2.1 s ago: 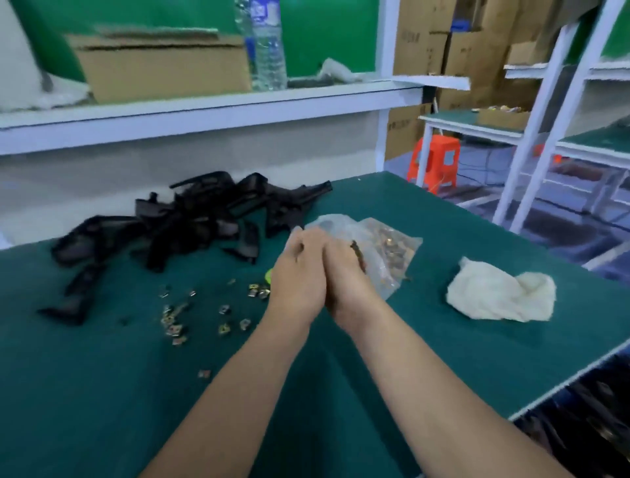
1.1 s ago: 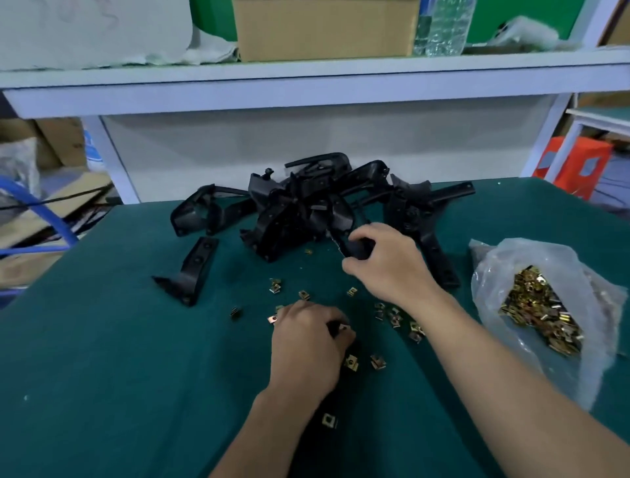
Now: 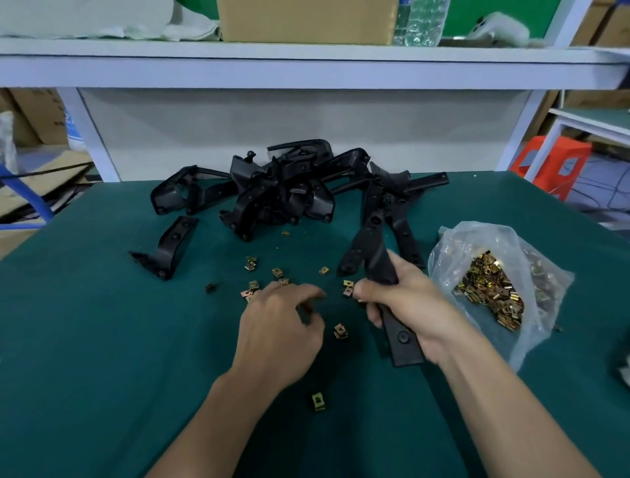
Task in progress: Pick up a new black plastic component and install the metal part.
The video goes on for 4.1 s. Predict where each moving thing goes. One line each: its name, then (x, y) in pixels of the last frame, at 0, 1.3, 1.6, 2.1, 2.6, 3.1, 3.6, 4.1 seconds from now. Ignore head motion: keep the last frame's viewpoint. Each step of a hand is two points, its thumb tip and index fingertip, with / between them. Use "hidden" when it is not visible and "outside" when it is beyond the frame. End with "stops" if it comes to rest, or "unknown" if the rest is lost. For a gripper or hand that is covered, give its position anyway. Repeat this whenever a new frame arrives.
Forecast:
black plastic angled bracket: (384, 281) (412, 270) (397, 277) (378, 273) (385, 283) (375, 280) (347, 298) (345, 300)
small brass metal clip: hidden hidden hidden hidden hidden (306, 283) (304, 284) (314, 298)
left hand: (315, 311)/(325, 296) (324, 308)/(314, 310) (316, 305)/(314, 295) (308, 305)/(314, 301) (345, 318)/(349, 289) (301, 284)/(314, 280) (301, 284)/(304, 286) (312, 297)/(311, 301)
right hand: (355, 290)/(358, 273) (386, 282)/(396, 276) (386, 300)/(391, 294) (377, 303)/(381, 287) (350, 305)/(362, 290) (353, 306)/(361, 296) (365, 325)/(369, 317) (365, 326)/(366, 319)

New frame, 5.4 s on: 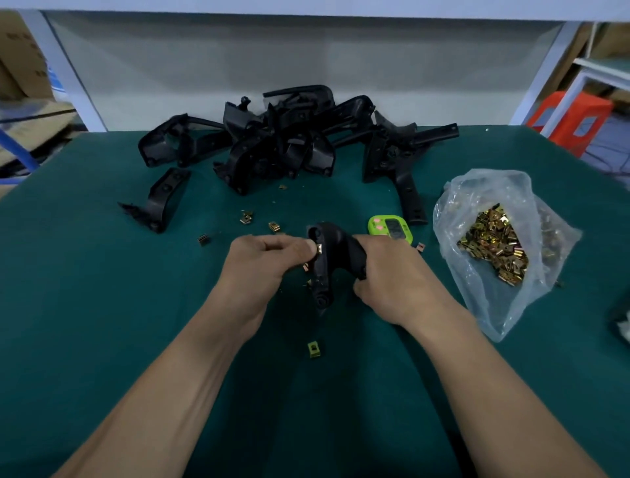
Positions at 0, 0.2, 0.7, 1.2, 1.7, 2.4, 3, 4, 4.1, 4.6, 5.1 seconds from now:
black plastic angled bracket: (340, 253) (349, 250) (371, 241) (383, 247) (370, 228) (354, 248) (351, 253) (355, 244) stops
small brass metal clip: (319, 248) (328, 240) (344, 219) (384, 180) (347, 213) (332, 233) (329, 239) (333, 232) (330, 234) stops
small brass metal clip: hidden hidden (305, 268) (313, 255) (322, 241) (319, 261) (321, 272) (331, 261) (328, 264) hidden hidden
left hand: (312, 247)/(312, 255) (320, 237)/(323, 246) (320, 251)/(303, 283) (346, 278)/(360, 246) (314, 242)/(332, 244) (317, 275)/(326, 255) (318, 283)/(325, 256) (351, 254)/(333, 270) (347, 254)/(328, 276) (349, 255)/(340, 220) (343, 256)/(341, 229)
right hand: (361, 277)/(352, 265) (360, 277)/(362, 268) (359, 275)/(382, 269) (346, 268)/(363, 272) (368, 255)/(385, 252) (353, 277)/(374, 276) (351, 282)/(369, 276) (354, 268)/(374, 257) (354, 269)/(375, 261) (353, 270)/(370, 262) (353, 269)/(366, 261)

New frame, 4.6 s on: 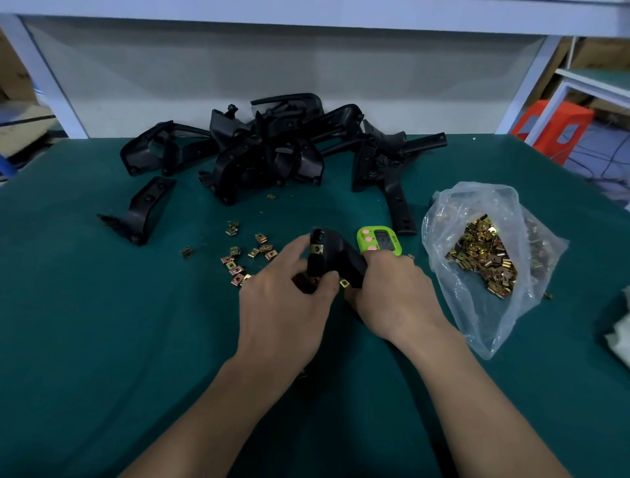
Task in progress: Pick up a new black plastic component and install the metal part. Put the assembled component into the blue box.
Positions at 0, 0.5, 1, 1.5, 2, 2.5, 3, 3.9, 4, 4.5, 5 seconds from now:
black plastic angled bracket: (340, 258) (338, 260) (343, 257) (429, 306) outside hidden hidden hidden hidden hidden hidden
black plastic angled bracket: (390, 186) (390, 186) (390, 186) (390, 186) (390, 186) (390, 186) (390, 186) (390, 186) (390, 186) (373, 167) (360, 175)
small brass metal clip: (317, 248) (315, 251) (320, 245) (388, 247) outside hidden hidden hidden hidden hidden hidden
left hand: (337, 270)/(327, 234) (330, 271)/(329, 244) (333, 266)/(330, 235) (394, 257)/(399, 255) outside outside outside (343, 240)/(369, 235) (303, 248)/(319, 235) (287, 239)/(294, 227) (279, 238)/(290, 229)
right hand: (342, 283)/(359, 275) (342, 282)/(355, 274) (344, 281)/(362, 272) (413, 338)/(408, 302) outside unknown

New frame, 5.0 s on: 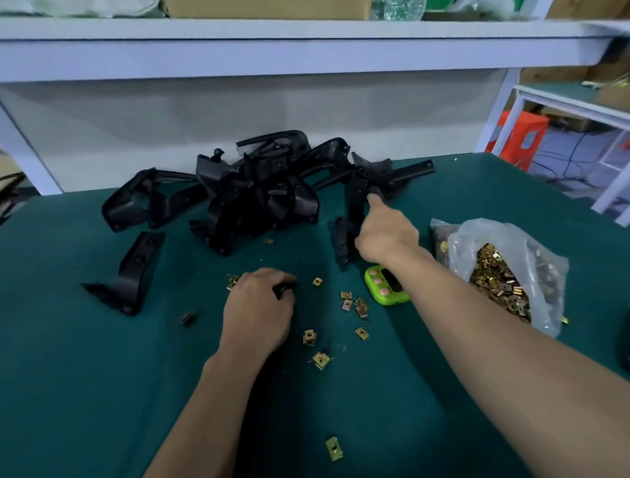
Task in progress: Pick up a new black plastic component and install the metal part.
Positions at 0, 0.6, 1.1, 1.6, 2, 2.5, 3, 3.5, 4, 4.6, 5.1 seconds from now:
black plastic angled bracket: (358, 212) (352, 200) (377, 294) (366, 306) (380, 298) (357, 315) (355, 310) (352, 312) (334, 315) (342, 312) (343, 311)
small brass metal clip: hidden hidden hidden (293, 299) (295, 289) (307, 295) (305, 303) (309, 301) (313, 299) (281, 293) (298, 291)
left hand: (285, 288)/(295, 276) (353, 314)/(349, 286) (312, 281)/(321, 294) (297, 303)/(301, 304) (287, 289)/(304, 298) (302, 299)/(312, 289) (305, 305)/(319, 313) (310, 303)/(325, 296) (305, 291)/(315, 311) (286, 303)/(289, 326) (291, 294)/(304, 292)
right hand: (367, 241)/(369, 198) (353, 221)/(333, 187) (360, 312)/(361, 292) (362, 320)/(363, 294) (366, 309)/(372, 297) (351, 333)/(347, 300) (352, 329)/(347, 309) (354, 331)/(351, 310) (339, 329)/(327, 297) (348, 326)/(338, 290) (347, 327)/(338, 291)

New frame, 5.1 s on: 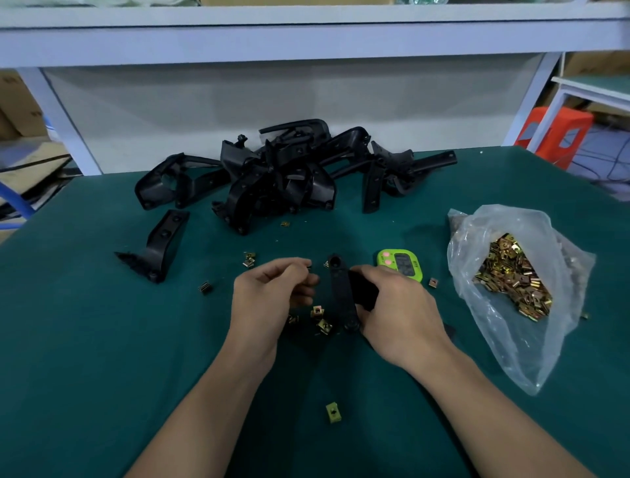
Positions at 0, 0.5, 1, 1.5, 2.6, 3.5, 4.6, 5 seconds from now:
black plastic angled bracket: (351, 291) (351, 290) (352, 290) (349, 289) (346, 291) (395, 264) (375, 292) (375, 294)
small brass metal clip: (308, 267) (313, 270) (319, 272) (324, 275) (332, 281) (390, 243) (365, 272) (364, 276)
left hand: (301, 270)/(313, 267) (290, 255)/(297, 280) (303, 255)/(308, 285) (321, 270)/(323, 282) (326, 276)/(336, 283) (321, 271)/(339, 275) (313, 283)/(329, 288) (333, 300)/(340, 281)
right hand: (355, 306)/(347, 271) (355, 305)/(347, 272) (355, 305)/(349, 276) (353, 306)/(348, 266) (356, 302)/(346, 262) (388, 274)/(408, 275) (380, 302)/(389, 292) (385, 304)/(386, 286)

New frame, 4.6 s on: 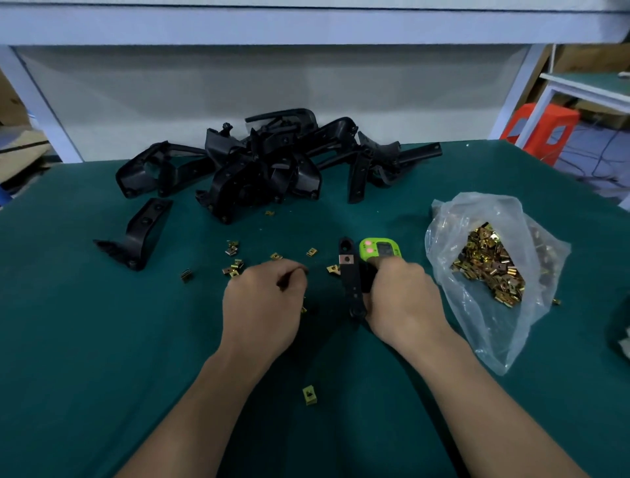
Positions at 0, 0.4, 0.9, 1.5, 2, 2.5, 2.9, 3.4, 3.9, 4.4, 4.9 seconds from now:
black plastic angled bracket: (356, 279) (356, 282) (370, 268) (344, 265) (346, 268) (362, 272) (368, 275) (365, 266) (353, 280) (356, 273) (352, 268)
small brass metal clip: (346, 259) (345, 264) (364, 246) (335, 247) (336, 252) (354, 253) (362, 253) (361, 240) (346, 259) (348, 252) (342, 252)
left hand: (294, 269)/(309, 275) (313, 286)/(321, 267) (297, 292)/(317, 283) (292, 290)/(313, 276) (294, 290)/(315, 279) (293, 289)/(314, 280) (313, 287)/(324, 274) (346, 306)/(347, 284) (315, 279)/(321, 281) (322, 263)/(319, 276) (318, 275)/(333, 263)
right hand: (361, 289)/(369, 279) (365, 291)/(367, 274) (372, 285)/(370, 271) (350, 279)/(360, 269) (352, 280)/(360, 269) (366, 283)/(382, 277) (372, 288)/(385, 282) (332, 294)/(343, 306) (347, 301)/(348, 294) (339, 294)/(345, 275) (348, 283)/(348, 238)

